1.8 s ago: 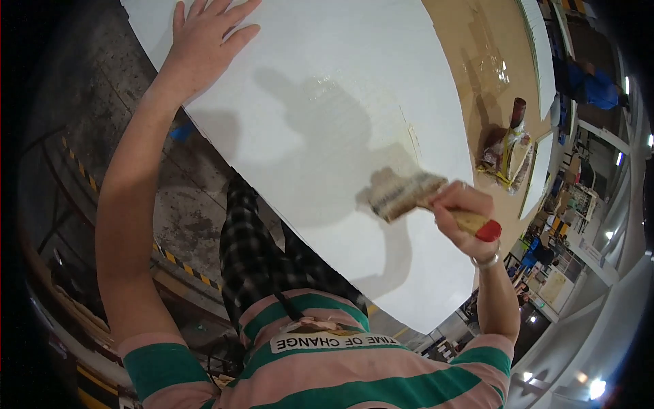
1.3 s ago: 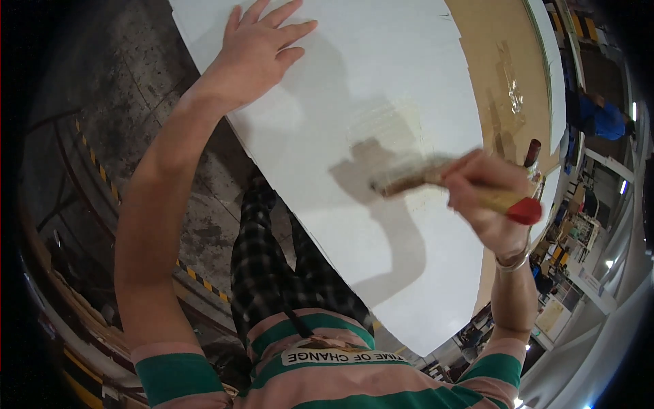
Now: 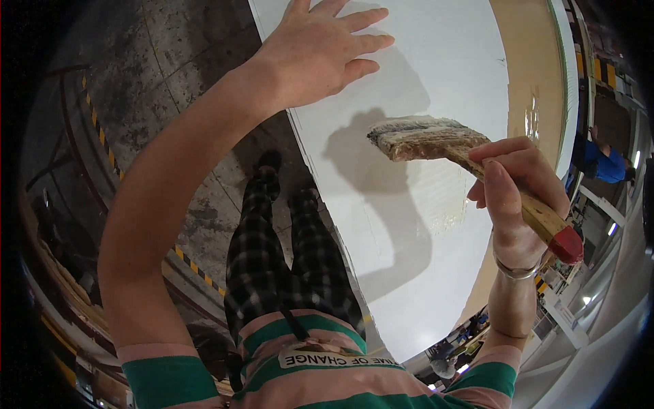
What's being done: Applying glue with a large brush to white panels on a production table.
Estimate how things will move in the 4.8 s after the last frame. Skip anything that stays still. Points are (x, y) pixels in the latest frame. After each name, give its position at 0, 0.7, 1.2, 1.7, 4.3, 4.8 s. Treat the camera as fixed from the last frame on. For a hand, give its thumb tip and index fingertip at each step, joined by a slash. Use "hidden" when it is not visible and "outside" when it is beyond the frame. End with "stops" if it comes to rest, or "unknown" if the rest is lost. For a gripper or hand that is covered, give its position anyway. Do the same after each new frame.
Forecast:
wide glue brush with red-tipped wooden handle: (468, 160) (447, 158) (439, 154) (455, 137) (450, 277) (463, 203)
right hand: (481, 170)/(490, 172) (455, 166)/(468, 167) (455, 157)/(460, 164) (469, 157)/(473, 159) (445, 279)/(458, 287) (465, 213)/(473, 212)

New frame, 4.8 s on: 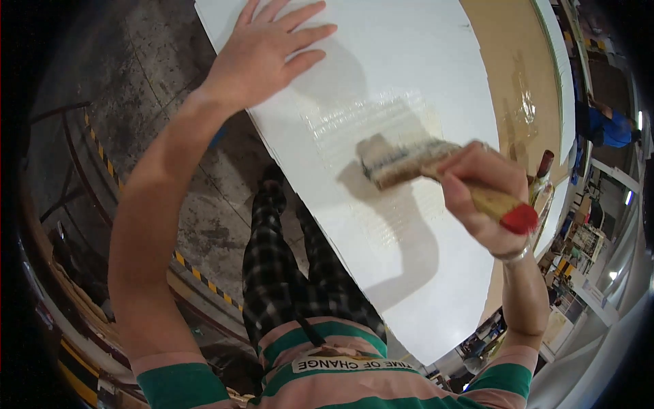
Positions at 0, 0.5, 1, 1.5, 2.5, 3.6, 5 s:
wide glue brush with red-tipped wooden handle: (441, 174) (420, 114) (432, 112) (459, 94) (489, 89) (505, 101) (501, 136)
left hand: (320, 55)/(326, 28) (322, 60)/(334, 37) (316, 65)/(334, 37) (310, 63)/(327, 38) (290, 71)/(311, 48) (289, 70)/(301, 49) (269, 67)/(295, 44)
right hand: (445, 184)/(455, 182) (423, 125)/(440, 125) (441, 123)/(453, 120) (461, 103)/(471, 103) (502, 102)/(501, 102) (516, 98)/(512, 102) (514, 129)/(509, 133)

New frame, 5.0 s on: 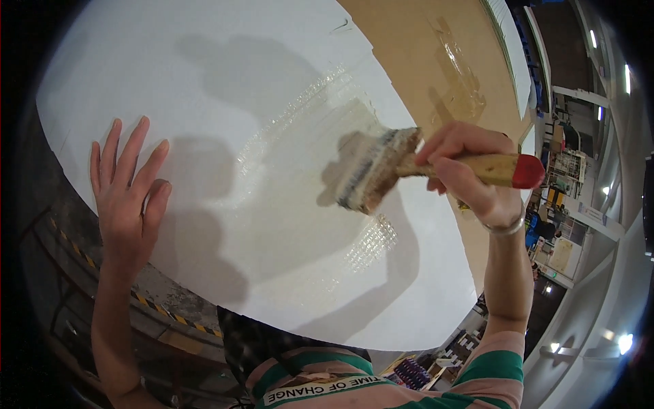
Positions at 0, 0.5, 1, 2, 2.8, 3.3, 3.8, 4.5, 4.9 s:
wide glue brush with red-tipped wooden handle: (426, 170) (447, 209) (454, 183) (448, 181) (437, 168) (390, 187) (385, 143) (417, 130) (428, 142)
left hand: (152, 180)/(162, 144) (149, 177)/(163, 140) (147, 174)/(160, 136) (140, 166)/(151, 129) (154, 167)/(162, 131) (165, 169)/(170, 133) (168, 172)/(173, 136) (160, 169)/(167, 132) (154, 167)/(162, 132)
right hand: (442, 156)/(439, 158) (455, 206)/(453, 205) (459, 184)/(459, 185) (465, 188)/(462, 191) (465, 185)/(453, 186) (397, 175)/(400, 177) (414, 148)/(416, 153) (440, 123)/(436, 124) (443, 143)/(442, 140)

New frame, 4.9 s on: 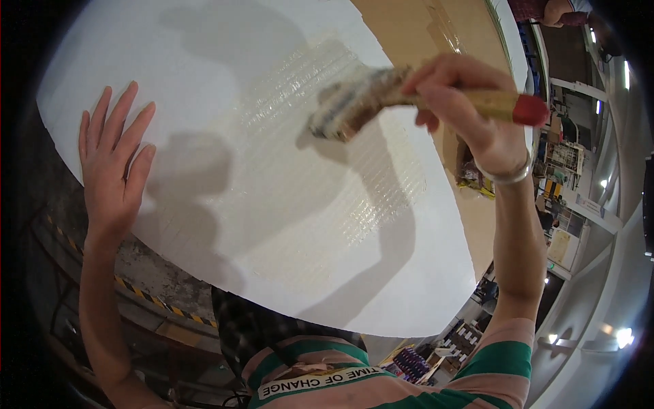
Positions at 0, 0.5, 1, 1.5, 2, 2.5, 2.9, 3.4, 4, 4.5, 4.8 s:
wide glue brush with red-tipped wooden handle: (414, 99) (430, 159) (354, 107) (274, 177) (249, 189) (209, 230) (237, 247) (222, 237) (319, 294) (295, 266) (312, 265)
left hand: (139, 143)/(148, 107) (142, 146)/(149, 112) (158, 138)/(161, 101) (165, 134)/(168, 96) (174, 130)/(160, 103) (167, 124)/(168, 87) (167, 126)/(162, 85) (166, 113)/(145, 79) (158, 117)/(136, 84) (136, 113)/(134, 81) (143, 110)/(138, 76)
right hand: (429, 98)/(429, 98) (434, 146)/(434, 153) (389, 104)/(386, 118) (271, 184)/(293, 185) (240, 205)/(270, 202) (204, 246)/(229, 237) (235, 249)/(257, 243) (231, 255)/(253, 259) (316, 296)/(328, 294) (298, 282)/(313, 272) (328, 287)/(338, 279)

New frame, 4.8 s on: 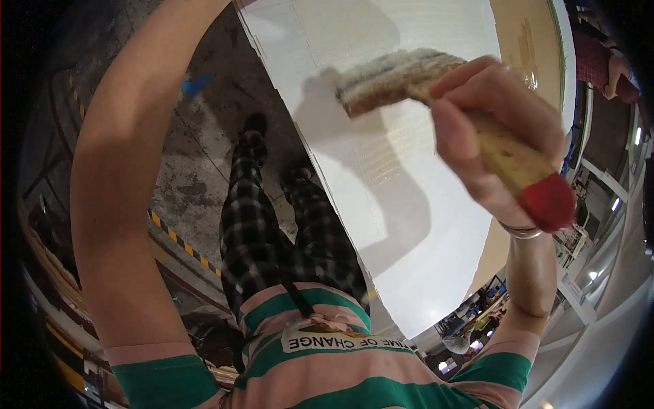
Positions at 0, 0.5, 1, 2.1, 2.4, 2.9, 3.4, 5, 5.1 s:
wide glue brush with red-tipped wooden handle: (442, 104) (441, 197) (453, 218) (448, 224) (489, 150) (469, 207) (479, 169) (517, 130) (526, 67)
left hand: outside (225, 21)/(185, 9) (302, 124)/(279, 102) (292, 114)/(296, 98) (292, 120)/(302, 108) (283, 130)/(276, 109) (277, 91)/(272, 87) (251, 107)/(247, 95) (262, 101)/(249, 95)
right hand: (447, 135)/(458, 132) (442, 197)/(450, 195) (448, 218)/(462, 215) (440, 248)/(447, 251) (485, 172)/(487, 175) (474, 201)/(479, 204) (484, 159)/(488, 164) (521, 115)/(517, 123) (530, 66)/(521, 74)

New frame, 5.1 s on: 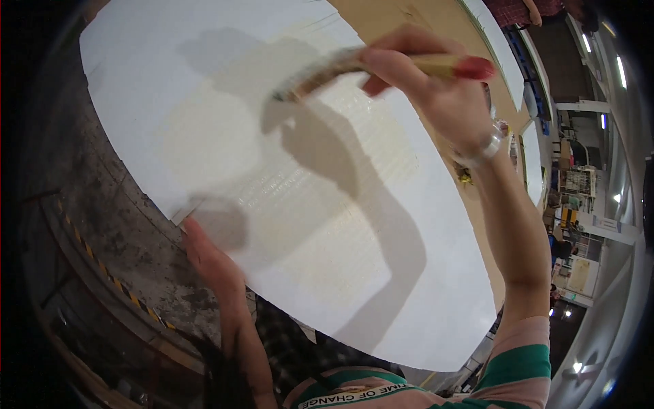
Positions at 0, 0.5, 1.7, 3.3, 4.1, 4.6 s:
wide glue brush with red-tipped wooden handle: (373, 62) (405, 119) (428, 122) (458, 215) (464, 240) (420, 236)
left hand: (187, 223)/(186, 216) (179, 228)/(181, 223) (169, 229)/(170, 217) (155, 213)/(161, 205) (134, 204)/(153, 198) (160, 196)/(169, 191)
right hand: (372, 58)/(377, 74) (402, 113)/(407, 124) (428, 114)/(429, 123) (458, 214)/(460, 220) (466, 236)/(473, 242) (424, 234)/(434, 234)

